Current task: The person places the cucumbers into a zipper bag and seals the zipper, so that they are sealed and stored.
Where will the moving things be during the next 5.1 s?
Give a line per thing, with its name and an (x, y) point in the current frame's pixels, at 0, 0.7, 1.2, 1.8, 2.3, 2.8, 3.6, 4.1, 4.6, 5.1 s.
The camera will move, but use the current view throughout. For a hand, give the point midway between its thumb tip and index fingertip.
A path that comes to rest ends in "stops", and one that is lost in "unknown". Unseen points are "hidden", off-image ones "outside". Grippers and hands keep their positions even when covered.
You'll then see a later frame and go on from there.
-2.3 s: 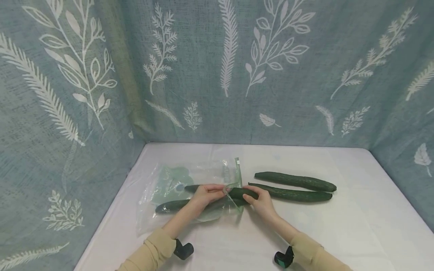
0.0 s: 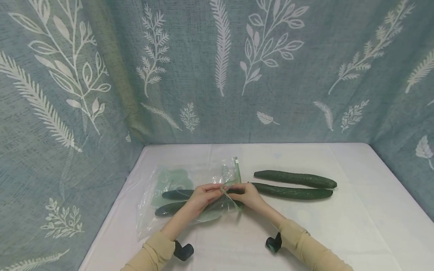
right hand: (219, 189) (229, 188) (235, 189) (245, 187) (254, 187) (265, 187) (288, 186) (298, 186) (303, 185) (303, 186)

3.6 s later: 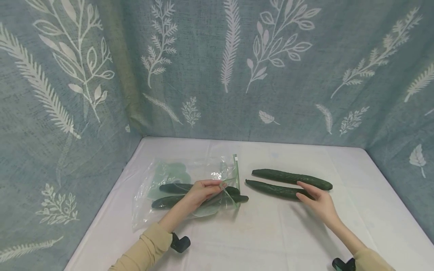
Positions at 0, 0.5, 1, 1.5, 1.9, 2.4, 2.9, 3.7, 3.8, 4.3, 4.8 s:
right hand: (286, 186) (296, 186) (301, 185) (300, 186) (294, 189) (292, 192) (292, 192) (292, 192) (292, 192) (292, 192) (294, 188)

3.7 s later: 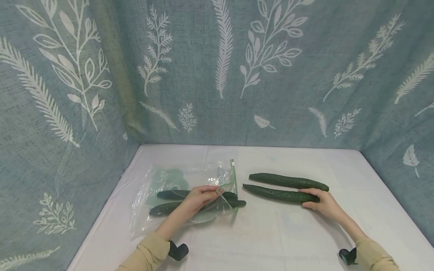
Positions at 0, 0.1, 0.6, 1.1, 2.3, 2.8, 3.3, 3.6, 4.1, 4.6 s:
dark green cucumber: (281, 196) (281, 196) (281, 196) (284, 189) (271, 194) (261, 192) (253, 191) (247, 190) (239, 189) (231, 187)
right hand: (289, 194) (289, 194) (289, 194) (291, 191) (279, 192) (270, 191) (262, 189) (257, 188) (250, 186) (241, 185)

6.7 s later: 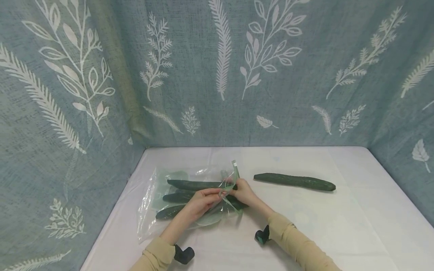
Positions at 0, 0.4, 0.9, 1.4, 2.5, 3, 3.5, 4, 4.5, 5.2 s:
right hand: (215, 184) (212, 184) (210, 184) (210, 184) (227, 185) (239, 186) (255, 188) (271, 184) (286, 181) (302, 175)

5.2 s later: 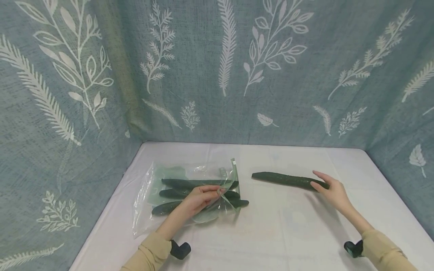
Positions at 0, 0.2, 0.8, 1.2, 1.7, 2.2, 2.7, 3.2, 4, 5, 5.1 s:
dark green cucumber: (292, 181) (292, 181) (289, 180) (289, 180) (289, 180) (288, 179) (287, 180) (286, 179) (285, 178) (265, 183) (263, 183)
right hand: (301, 175) (302, 175) (297, 179) (296, 180) (296, 181) (297, 180) (297, 182) (296, 180) (295, 181) (275, 184) (274, 184)

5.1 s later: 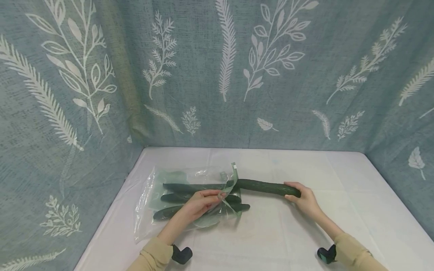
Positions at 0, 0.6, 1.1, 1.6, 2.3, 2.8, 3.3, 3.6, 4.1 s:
dark green cucumber: (264, 187) (253, 182) (244, 180) (233, 180) (220, 179) (217, 179) (214, 179) (211, 179) (207, 183)
right hand: (274, 187) (265, 184) (255, 182) (245, 181) (232, 181) (229, 180) (227, 179) (225, 179) (220, 180)

